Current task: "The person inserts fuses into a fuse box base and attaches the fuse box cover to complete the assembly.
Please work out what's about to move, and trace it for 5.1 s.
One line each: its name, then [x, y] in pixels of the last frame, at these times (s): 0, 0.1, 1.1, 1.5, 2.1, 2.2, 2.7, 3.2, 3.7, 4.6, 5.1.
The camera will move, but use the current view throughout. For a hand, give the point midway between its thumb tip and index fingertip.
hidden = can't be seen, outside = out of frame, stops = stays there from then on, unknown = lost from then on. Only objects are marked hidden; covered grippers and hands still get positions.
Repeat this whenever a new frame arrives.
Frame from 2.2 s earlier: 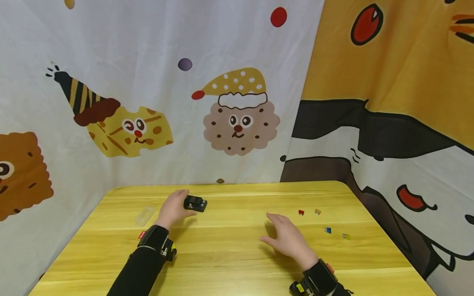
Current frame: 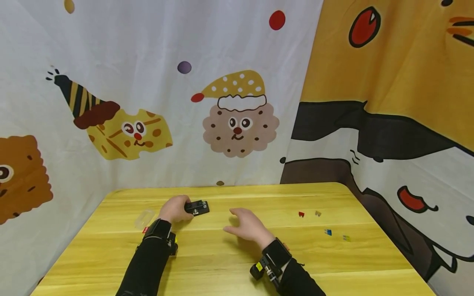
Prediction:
black fuse box base: [196, 208] [197, 208] [221, 217] [228, 219] [240, 227] [240, 228] [241, 233] stops
left hand: [193, 213] [194, 214] [219, 221] [226, 224] [236, 232] [237, 233] [235, 238] [231, 238] stops
right hand: [229, 220] [228, 219] [233, 219] [239, 223] [250, 231] [251, 233] [253, 238] [252, 238] [255, 236] [287, 227] [309, 224]

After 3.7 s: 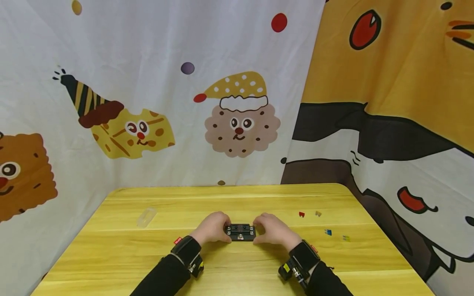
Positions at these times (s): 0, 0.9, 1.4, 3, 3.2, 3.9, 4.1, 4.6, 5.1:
yellow blade fuse: [347, 238] [347, 238] hidden hidden hidden hidden hidden [340, 237] [326, 227]
right hand: [255, 235] [287, 226] [309, 224] [353, 239] [353, 240] unknown

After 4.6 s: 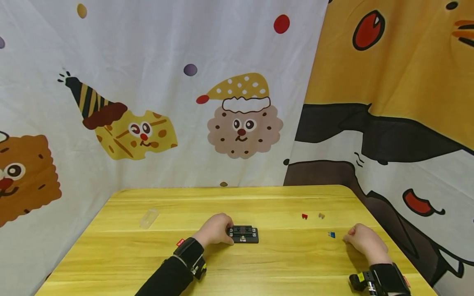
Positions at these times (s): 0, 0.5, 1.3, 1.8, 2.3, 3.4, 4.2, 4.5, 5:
yellow blade fuse: [344, 240] [330, 229] [300, 224] [283, 224] [266, 225] [244, 225] [236, 227] stops
right hand: [352, 240] [338, 227] [306, 223] [288, 224] [271, 225] [247, 225] [239, 226] stops

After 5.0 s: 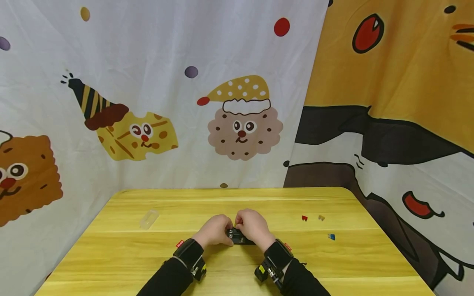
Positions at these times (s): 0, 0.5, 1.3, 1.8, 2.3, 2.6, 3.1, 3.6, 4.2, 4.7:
right hand: [239, 228] [238, 227] [239, 229] [238, 229] [238, 229] [238, 229] [241, 229] [252, 227] [268, 226] [287, 225]

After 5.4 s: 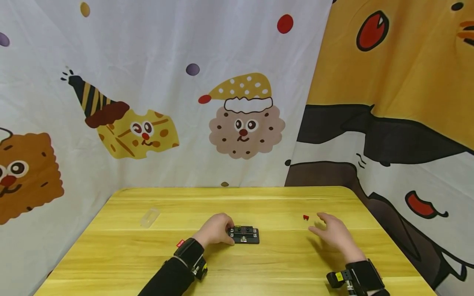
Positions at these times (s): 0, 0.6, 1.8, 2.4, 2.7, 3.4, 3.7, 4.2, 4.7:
blue blade fuse: [334, 236] [334, 236] hidden [333, 235] [331, 235] [321, 228] [312, 226] [298, 223] [276, 223]
right hand: [317, 223] [336, 226] [339, 240] [339, 238] [339, 237] [327, 230] [318, 227] [302, 225] [281, 224]

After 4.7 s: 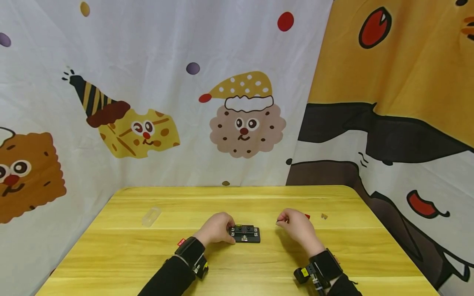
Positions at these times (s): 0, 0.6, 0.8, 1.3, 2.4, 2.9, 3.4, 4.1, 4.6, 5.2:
blue blade fuse: [277, 222] [256, 223] [250, 225] [241, 227] hidden hidden hidden hidden [239, 230] [239, 230]
right hand: [281, 224] [260, 225] [254, 226] [245, 228] [241, 231] [240, 232] [240, 232] [239, 233] [244, 230] [270, 226]

